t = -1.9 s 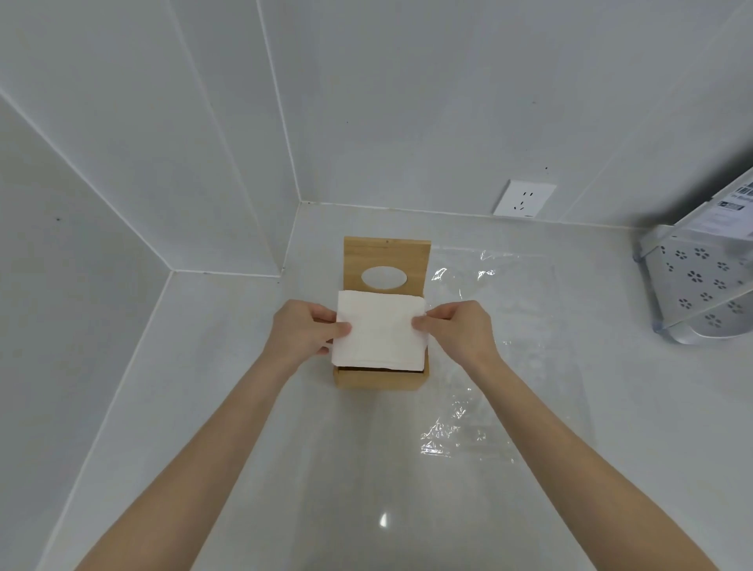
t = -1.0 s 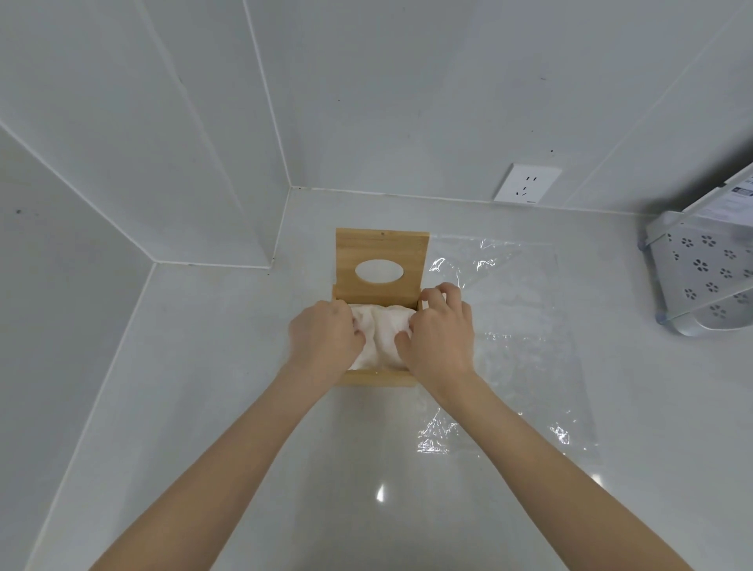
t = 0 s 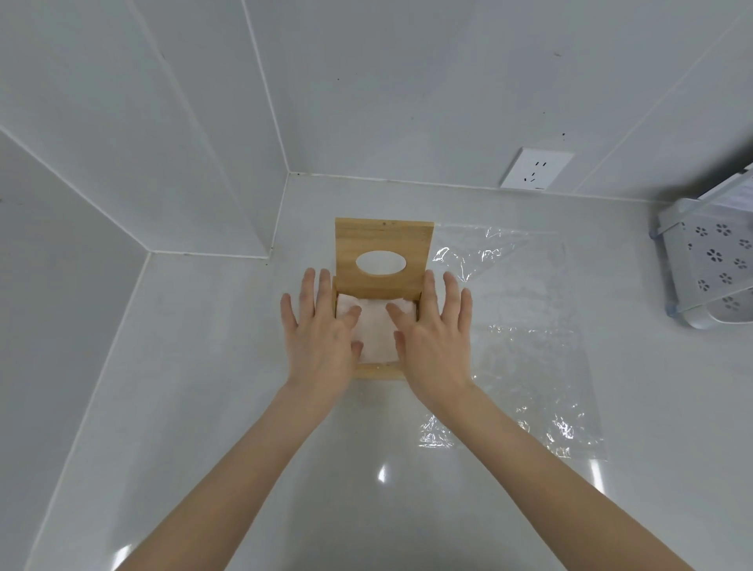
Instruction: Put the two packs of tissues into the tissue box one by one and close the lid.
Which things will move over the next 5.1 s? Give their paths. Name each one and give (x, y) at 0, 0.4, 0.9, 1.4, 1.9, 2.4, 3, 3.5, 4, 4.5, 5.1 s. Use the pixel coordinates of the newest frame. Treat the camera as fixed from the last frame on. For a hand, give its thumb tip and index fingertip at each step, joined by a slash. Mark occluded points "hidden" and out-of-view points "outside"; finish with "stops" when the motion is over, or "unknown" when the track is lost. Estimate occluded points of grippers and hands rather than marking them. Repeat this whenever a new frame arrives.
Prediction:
wooden tissue box lid with oval slot: (382, 255) (382, 255) (382, 255) (382, 255) (382, 255) (383, 263) (383, 263) (382, 263) (380, 284) (379, 320) (377, 320)
left hand: (356, 349)/(352, 310) (346, 342)/(346, 295) (333, 336)/(336, 306) (336, 342)/(340, 308) (347, 250)/(338, 201) (342, 249)/(352, 232) (345, 248)/(353, 228) (344, 247)/(354, 228) (340, 268)/(346, 259) (357, 367)/(351, 362) (357, 368)/(349, 366)
right hand: (409, 348)/(404, 321) (410, 338)/(414, 291) (422, 339)/(417, 304) (419, 346)/(412, 306) (423, 243)/(423, 194) (442, 247)/(430, 221) (362, 349)/(394, 314) (435, 247)/(433, 217) (430, 274)/(421, 264) (414, 362)/(405, 350) (412, 378)/(403, 376)

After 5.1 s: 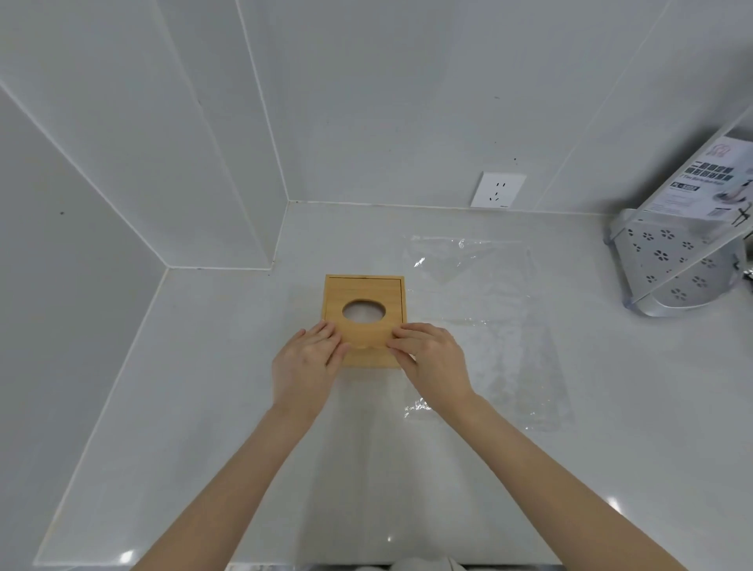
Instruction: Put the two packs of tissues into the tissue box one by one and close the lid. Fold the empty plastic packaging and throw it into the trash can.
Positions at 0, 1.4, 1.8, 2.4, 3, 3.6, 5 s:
clear plastic packaging: (480, 327) (489, 340) (505, 349) (524, 334) (507, 341) (540, 283) (491, 309)
left hand: (346, 346)/(340, 349) (458, 341)/(430, 308) (440, 326)/(429, 295) (442, 296)/(437, 274) (481, 317)/(489, 320) (413, 250)/(494, 300) (441, 326)/(445, 302)
right hand: (394, 354)/(387, 354) (549, 334)/(552, 334) (571, 326)/(583, 304) (614, 314)/(608, 290) (544, 328)/(528, 299) (592, 277)/(587, 269) (561, 327)/(548, 302)

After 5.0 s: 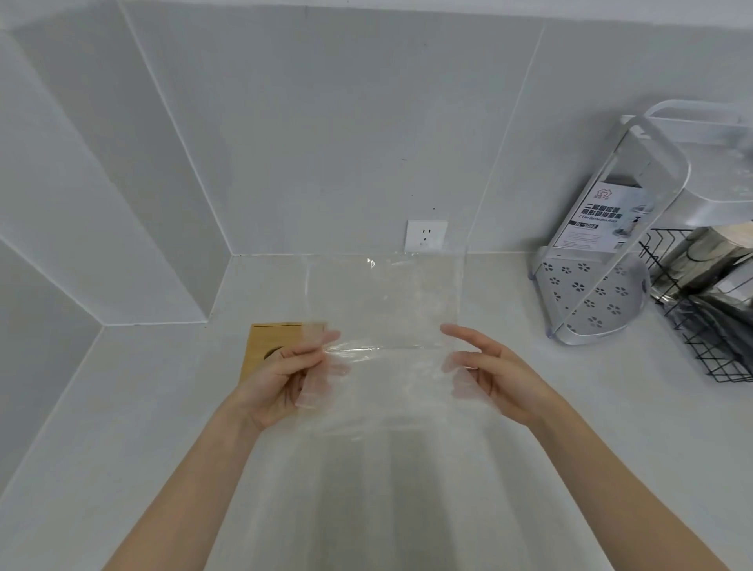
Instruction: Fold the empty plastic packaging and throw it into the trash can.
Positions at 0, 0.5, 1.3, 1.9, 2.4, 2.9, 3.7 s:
clear plastic packaging: (386, 347) (387, 387) (360, 425) outside outside outside outside
left hand: (327, 366)/(341, 344) (346, 385)/(346, 354) (261, 405)/(305, 391) outside outside outside outside
right hand: (452, 360)/(436, 338) (436, 366)/(431, 338) (385, 398)/(373, 392) outside outside outside outside

